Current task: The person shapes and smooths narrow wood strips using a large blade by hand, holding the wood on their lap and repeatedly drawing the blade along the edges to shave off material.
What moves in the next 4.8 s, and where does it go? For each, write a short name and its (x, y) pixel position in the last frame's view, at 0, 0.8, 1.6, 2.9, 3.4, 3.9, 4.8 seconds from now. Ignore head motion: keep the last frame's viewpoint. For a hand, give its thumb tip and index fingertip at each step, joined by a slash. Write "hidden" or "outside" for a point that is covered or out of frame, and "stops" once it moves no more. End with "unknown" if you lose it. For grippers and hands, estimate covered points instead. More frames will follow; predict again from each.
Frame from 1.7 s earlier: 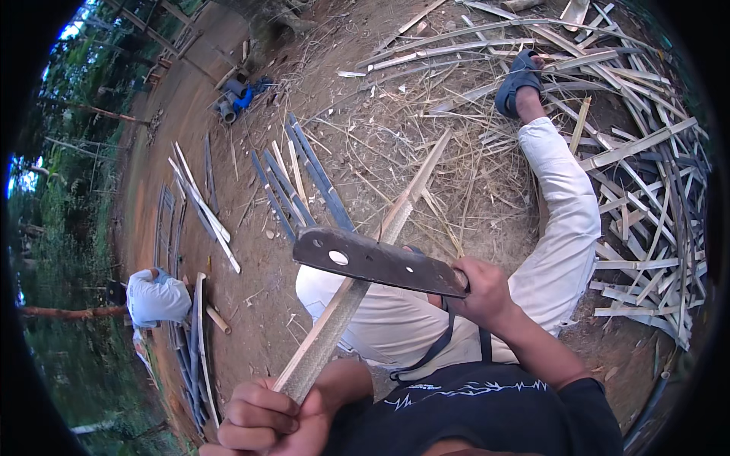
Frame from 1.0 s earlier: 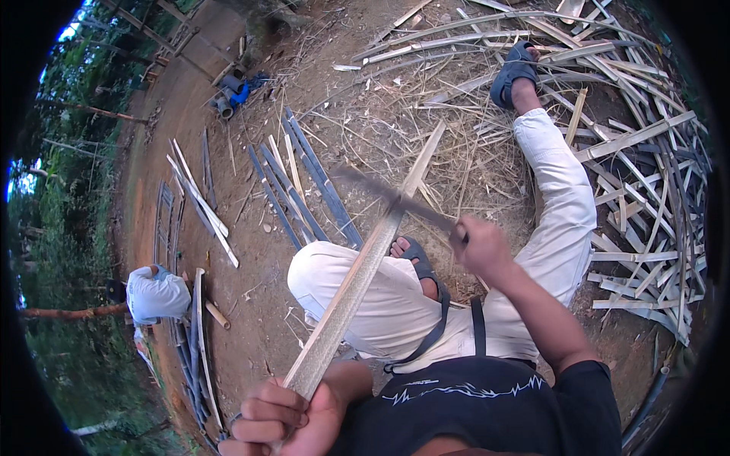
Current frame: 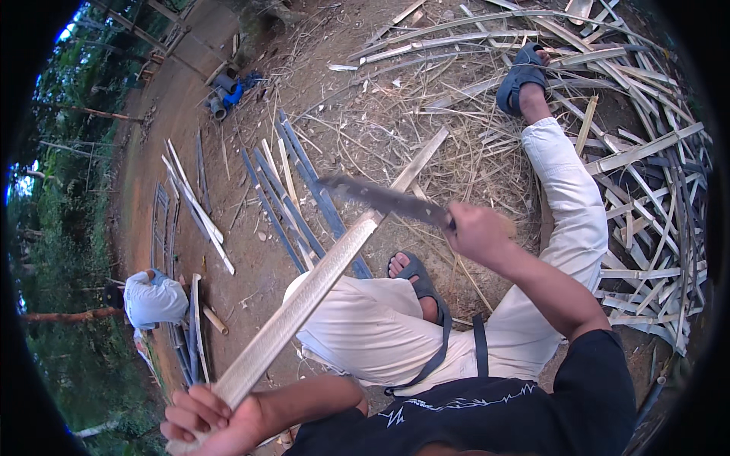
large perforated blade with wooden handle: (405, 205) (448, 153) (444, 193) (408, 216) (450, 161) (439, 163) (463, 137)
long bamboo strip, pale with a dark outer face: (340, 255) (348, 229) (366, 271) (360, 245) (369, 244) (362, 239) (360, 235)
left hand: (166, 455)/(190, 436) (149, 454)/(167, 419) outside outside/(205, 449) outside/(209, 453) outside/(201, 448) outside/(179, 439)
right hand: (449, 225)/(455, 218) (470, 187)/(476, 182) (469, 222)/(478, 215) (448, 236)/(457, 228) (475, 189)/(484, 186) (470, 188)/(478, 181) (483, 162)/(486, 162)

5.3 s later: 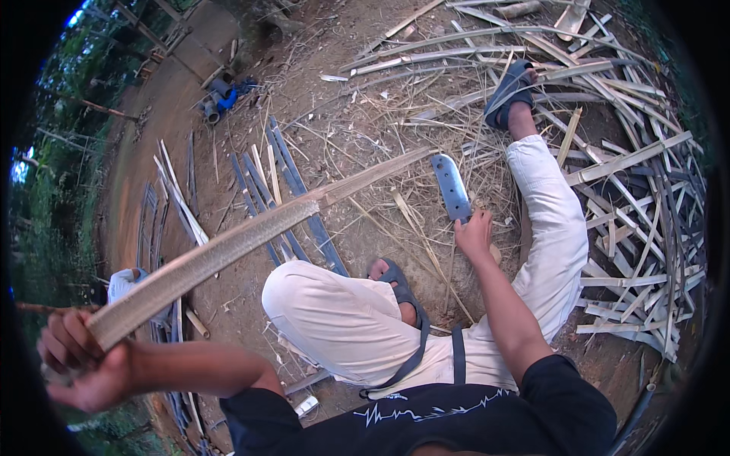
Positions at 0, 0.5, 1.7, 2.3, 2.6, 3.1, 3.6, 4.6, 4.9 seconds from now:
large perforated blade with wooden handle: (454, 196) (441, 203) (441, 203) (448, 195) (452, 205) (266, 305) (312, 316) (388, 205) (345, 267)
long bamboo strip, pale with a dark outer face: (271, 223) (202, 197) (326, 247) (276, 246) (264, 257) (291, 253) (306, 267) (300, 255) (305, 221)
right hand: (457, 220)/(474, 205) (400, 263)/(409, 258) (356, 203)/(343, 218) (461, 237)/(473, 218) (467, 231)/(484, 223) (373, 339)/(370, 305) (403, 304)/(411, 292) (432, 255)/(441, 244) (419, 256)/(424, 238)

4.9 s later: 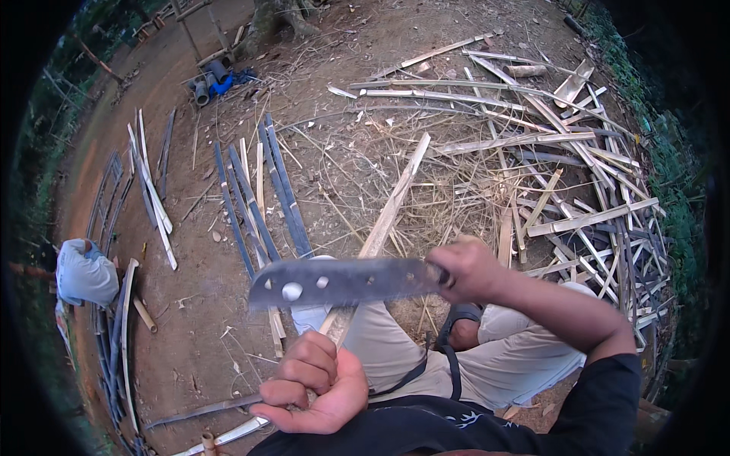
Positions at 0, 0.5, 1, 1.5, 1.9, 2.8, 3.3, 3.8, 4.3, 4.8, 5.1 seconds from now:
large perforated blade with wooden handle: (365, 280) (416, 181) (388, 205) (383, 223) (395, 190) (446, 165) (453, 198) (365, 269) (424, 233) (435, 226) (400, 269)
long bamboo strip, pale with a dark outer face: (380, 231) (382, 209) (370, 215) (362, 219) (364, 210) (350, 236) (366, 251) (361, 247) (366, 258) (425, 257) (392, 283)
left hand: (243, 413)/(301, 397) (204, 413)/(266, 400) (210, 410)/(266, 402) (198, 392)/(249, 394) (187, 388)/(235, 394) (120, 442)/outside (133, 392)/(168, 411) (117, 418)/(149, 408) unknown
right hand: (432, 277)/(439, 262) (440, 216)/(446, 207) (432, 226)/(438, 220) (438, 204)/(443, 201) (443, 185)/(446, 182) (463, 195)/(465, 191) (475, 222)/(475, 219) (425, 280)/(429, 264) (459, 268)/(463, 256) (466, 261)/(472, 250) (461, 267)/(468, 258)

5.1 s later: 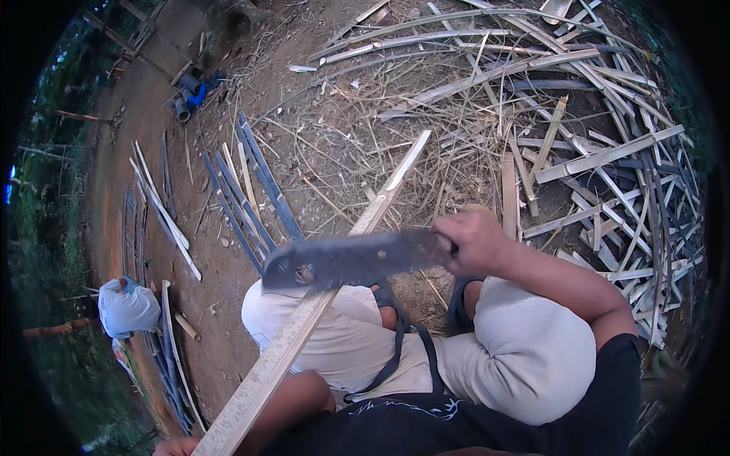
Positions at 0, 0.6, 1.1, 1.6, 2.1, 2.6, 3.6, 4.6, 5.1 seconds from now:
large perforated blade with wooden handle: (371, 256) (375, 268) (432, 169) (445, 153) (431, 162) (388, 189) (360, 281) (428, 178) (420, 166)
long bamboo strip, pale with a dark outer face: (319, 296) (319, 308) (355, 265) (356, 243) (348, 245) (343, 238) (352, 250) (349, 259) (355, 246)
right hand: (439, 246)/(447, 233) (450, 247)/(454, 232) (465, 202)/(470, 197) (477, 177)/(482, 173) (468, 184)/(472, 180) (433, 216)/(439, 208) (437, 252)/(441, 238) (466, 206)/(473, 200) (459, 191)/(464, 185)

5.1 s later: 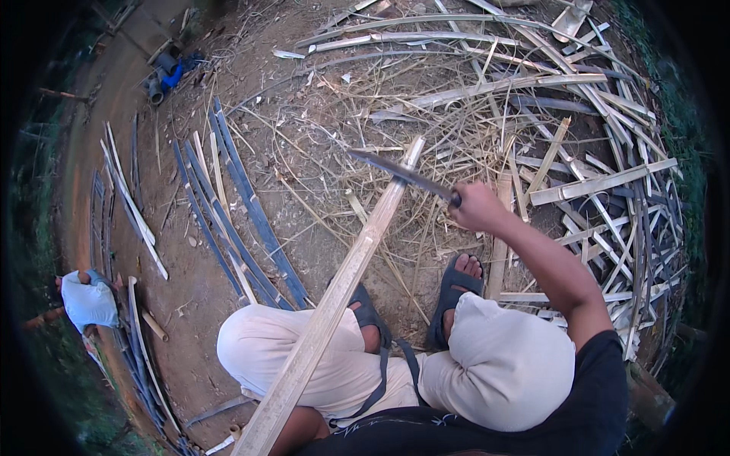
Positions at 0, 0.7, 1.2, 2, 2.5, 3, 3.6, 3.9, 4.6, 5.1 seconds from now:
large perforated blade with wooden handle: (416, 180) (451, 155) (447, 170) (414, 180) (463, 182) (493, 199) (493, 199) (493, 199) (476, 187) (413, 211)
long bamboo strip, pale with a dark outer face: (346, 279) (343, 273) (349, 271) (330, 264) (228, 287) hidden (428, 73) (412, 138) (402, 197) (403, 184)
right hand: (454, 209)/(459, 202) (473, 189)/(477, 186) (468, 197)/(473, 193) (441, 215)/(448, 209) (477, 222)/(485, 217) (403, 192)/(400, 177) (391, 123)/(410, 163) (406, 144)/(398, 170) (487, 232)/(503, 205) (461, 252)/(456, 218)

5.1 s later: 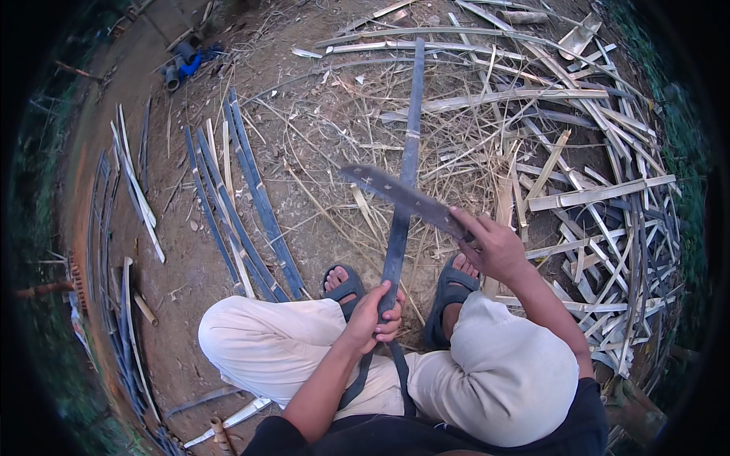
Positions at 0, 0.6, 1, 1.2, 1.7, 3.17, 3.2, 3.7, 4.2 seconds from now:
large perforated blade with wooden handle: (416, 203) (395, 231) (393, 248) (441, 144) (417, 185) (404, 206) (396, 226) (416, 210) (413, 193)
long bamboo strip, pale with a dark outer face: (408, 177) (406, 186) (403, 186) (408, 206) (394, 232) (367, 255) (366, 259) (382, 255) (378, 254)
left hand: (386, 283)/(401, 297) (385, 300)/(391, 319) (382, 309)/(382, 327) (371, 342)/(369, 359) (344, 392)/(342, 403) (307, 403)/(327, 428) (307, 401)/(328, 427) (322, 402)/(330, 437) (321, 403)/(328, 438)
right hand: (460, 246)/(457, 210) (452, 213)/(455, 204) (445, 232)/(450, 222) (477, 170)/(487, 166) (459, 203)/(468, 197) (446, 233)/(454, 222) (442, 248)/(449, 236) (457, 232)/(465, 221) (451, 218)/(460, 210)

